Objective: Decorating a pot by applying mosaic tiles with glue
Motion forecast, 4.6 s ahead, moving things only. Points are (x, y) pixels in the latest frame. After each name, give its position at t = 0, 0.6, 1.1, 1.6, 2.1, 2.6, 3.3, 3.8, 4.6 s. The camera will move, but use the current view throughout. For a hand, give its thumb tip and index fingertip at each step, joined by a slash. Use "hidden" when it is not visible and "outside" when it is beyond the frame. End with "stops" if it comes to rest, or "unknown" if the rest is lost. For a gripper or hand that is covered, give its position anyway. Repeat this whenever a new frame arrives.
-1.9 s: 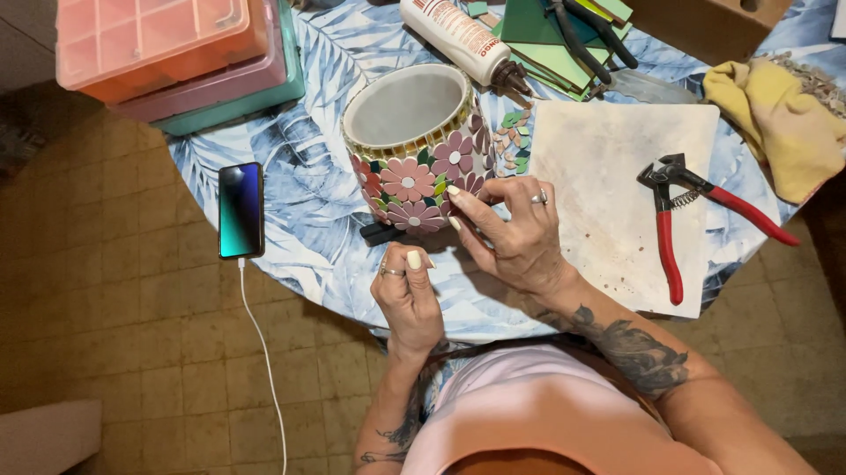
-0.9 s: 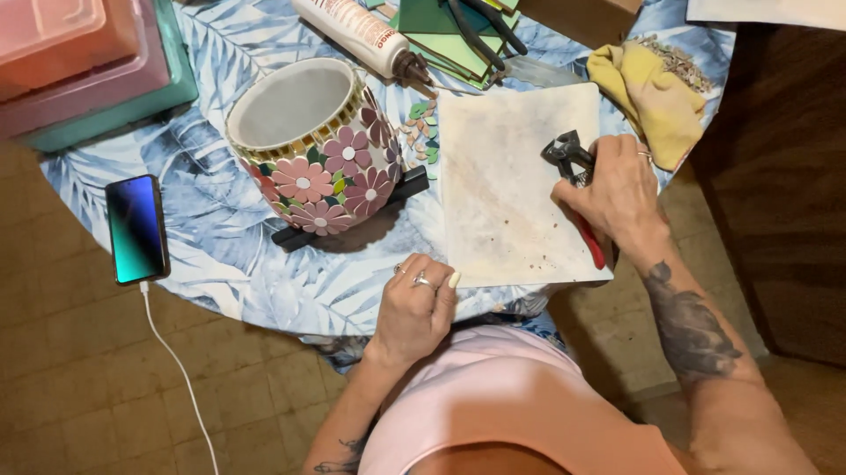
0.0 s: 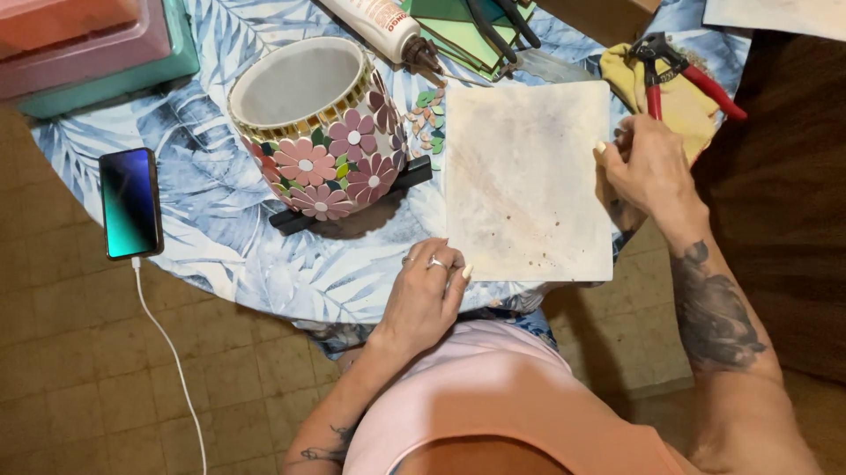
off-white sandpaper sheet: (527, 182) (720, 241) (687, 143) (508, 171) stops
small green mosaic tile: hidden hidden hidden hidden hidden hidden (338, 182) (380, 219) (428, 240)
left hand: (462, 271)/(457, 269) (477, 297)/(474, 292) (460, 292)/(465, 269) (360, 281)/(362, 260) (330, 275)/(335, 261) (320, 274)/(328, 260) (307, 284)/(306, 258) (323, 265)/(330, 229) (412, 222)/(417, 247)
right hand: (608, 144)/(624, 135) (754, 173)/(743, 149) (722, 143)/(737, 117) (593, 128)/(628, 90) (341, 182)/(342, 177) (340, 176)/(342, 174) (340, 177)/(345, 176) (379, 225)/(394, 218) (437, 239)/(435, 247)

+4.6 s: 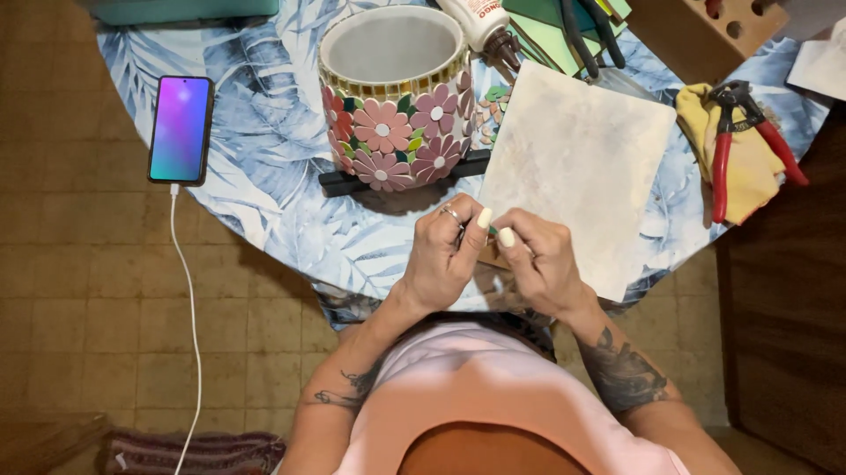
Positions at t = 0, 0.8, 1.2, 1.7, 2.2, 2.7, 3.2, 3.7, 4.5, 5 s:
small green mosaic tile: (493, 231) hidden hidden hidden hidden hidden (520, 237) (517, 235) (512, 240) hidden
left hand: (485, 209)/(480, 235) (521, 315)/(529, 274) (517, 325)/(528, 271) (515, 324)/(523, 272) (513, 324)/(521, 273) (517, 293)/(521, 249) (510, 258)/(516, 226) (505, 248)/(512, 229) (502, 252)/(511, 238) (487, 299)/(489, 265)
right hand: (503, 232)/(494, 240) (521, 198)/(538, 201) (522, 220)/(540, 224) (509, 234)/(525, 235) (484, 195)/(498, 192) (559, 240)/(562, 257) (524, 235)/(524, 267) (520, 241)/(524, 277) (518, 241)/(512, 264) (516, 248)/(528, 249)

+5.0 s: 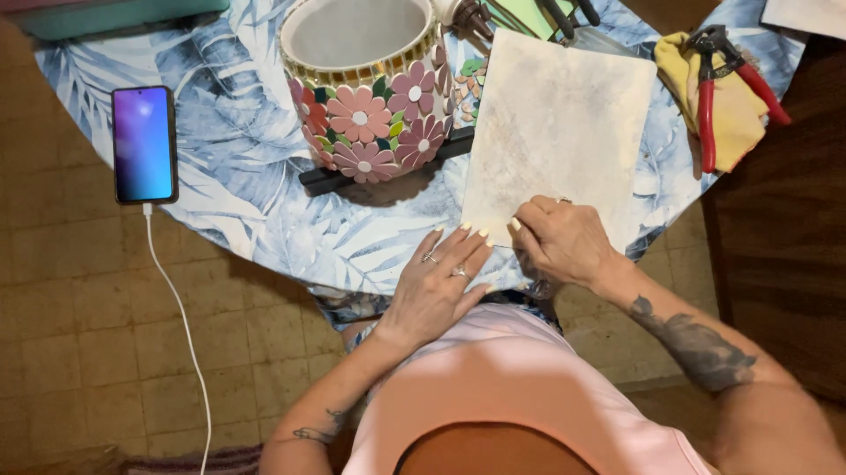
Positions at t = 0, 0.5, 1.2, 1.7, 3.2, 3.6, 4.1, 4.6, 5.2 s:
small green mosaic tile: hidden hidden hidden hidden (506, 216) (496, 218) (483, 221) hidden hidden
left hand: (492, 282)/(489, 248) (495, 302)/(491, 254) (494, 304)/(494, 254) (490, 303)/(491, 254) (394, 319)/(413, 261) (475, 226)/(479, 240) (478, 233)/(483, 207) (498, 269)/(502, 240) (504, 292)/(490, 240)
right hand: (515, 226)/(526, 226) (482, 217)/(494, 219) (487, 154)/(499, 155) (476, 203)/(489, 205) (513, 205)/(513, 230) (494, 223)/(485, 248) (490, 214)/(476, 235) (505, 178)/(517, 183) (506, 216)/(512, 207)

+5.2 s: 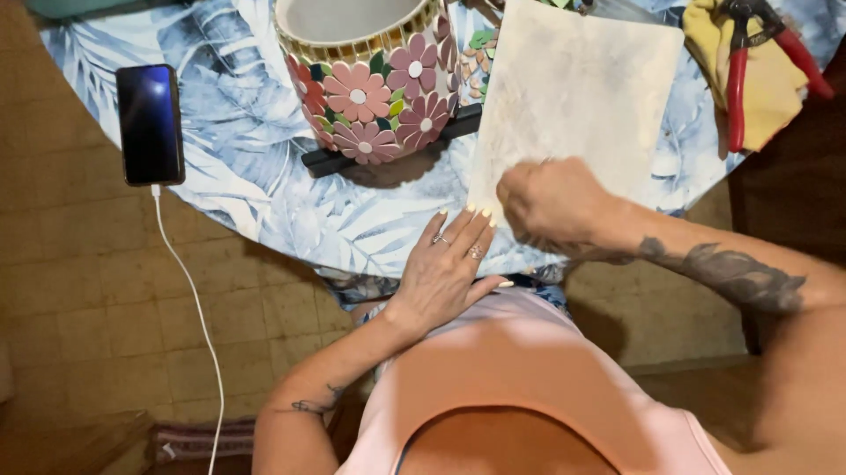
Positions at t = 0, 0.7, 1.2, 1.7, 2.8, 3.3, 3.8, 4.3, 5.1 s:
small green mosaic tile: hidden (478, 214) hidden hidden hidden (505, 191) hidden hidden hidden
left hand: (506, 280)/(492, 227) (478, 238)/(473, 199) (342, 244)/(427, 176) (383, 317)/(501, 261) (410, 341)/(480, 322) (470, 233)/(478, 212) (520, 203)/(517, 202) (515, 181)/(521, 185) (527, 213)/(530, 193)
right hand: (511, 202)/(518, 192) (485, 210)/(478, 233) (482, 224)/(476, 222) (471, 264)/(461, 253) (461, 276)/(456, 235) (612, 133)/(491, 141) (615, 161)/(507, 140) (513, 219)/(525, 179) (534, 189)/(538, 182)

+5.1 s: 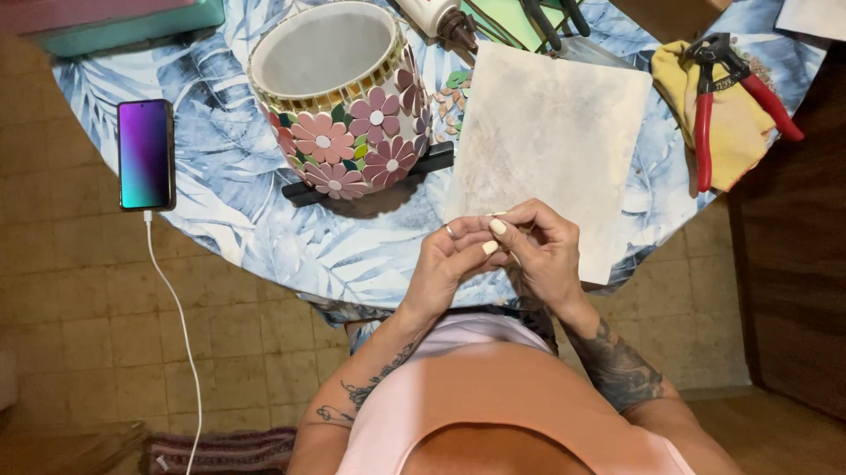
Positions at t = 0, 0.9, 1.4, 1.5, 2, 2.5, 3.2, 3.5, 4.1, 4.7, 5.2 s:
small green mosaic tile: hidden (497, 232) (492, 232) (492, 232) (491, 238) (493, 237) (494, 233) (498, 232) (500, 244) (503, 258) (500, 248)
white glue bottle with brown nozzle: (428, 13) (428, 13) (428, 13) (428, 13) (428, 13) (428, 13) (428, 13) (428, 13) (428, 13) (428, 13) outside
left hand: (490, 246)/(496, 225) (483, 239)/(488, 225) (485, 238)/(489, 224) (484, 238)/(489, 224) (486, 242)/(493, 229) (487, 241)/(492, 229) (483, 239)/(492, 226) (484, 243)/(494, 230) (493, 256)/(498, 251) (492, 262)/(497, 259) (490, 256)/(494, 249)
right hand: (495, 224)/(499, 217) (503, 218)/(493, 224) (494, 234)/(493, 230) (495, 234)/(495, 232) (493, 239)/(497, 237) (496, 239)/(498, 239) (505, 235)/(498, 233) (511, 232)/(500, 227) (498, 253)/(494, 251) (468, 8)/outside outside

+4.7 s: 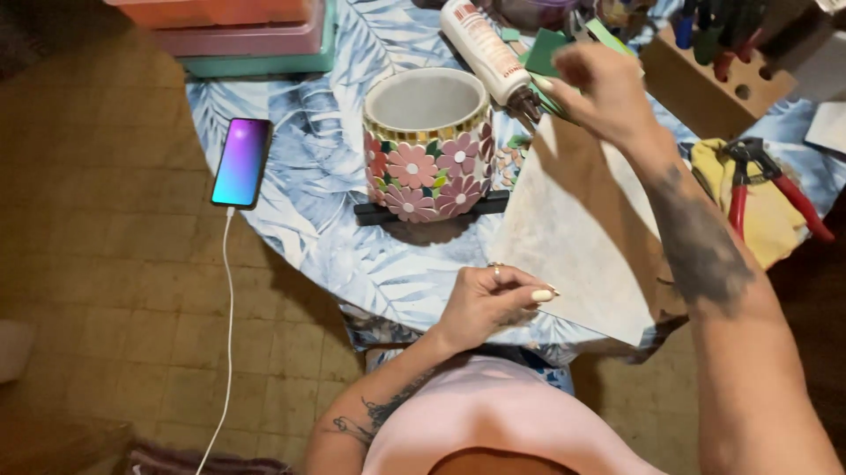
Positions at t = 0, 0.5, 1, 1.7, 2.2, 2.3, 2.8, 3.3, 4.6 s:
small green mosaic tile: (555, 292) (556, 280) (546, 264) (554, 237) (550, 236) (550, 237) (549, 238) (548, 240) (541, 240)
white glue bottle with brown nozzle: (485, 50) (467, 49) outside (762, 129) (748, 124) (744, 128) (739, 136) (739, 137) (725, 144)
left hand: (545, 293)/(549, 293) (546, 285)/(549, 281) (537, 269)/(541, 264) (544, 232)/(546, 231) (542, 232)/(541, 223) (541, 233)/(540, 222) (540, 235)/(538, 227) (537, 237)/(538, 229) (534, 236)/(530, 231)
right hand: (548, 85)/(558, 72) (489, 70)/(504, 53) (542, 14)/outside (708, 202)/(840, 55) (680, 209)/(800, 72) (677, 211)/(801, 81) (671, 217)/(769, 105) (670, 215)/(784, 102) (664, 214)/(766, 117)

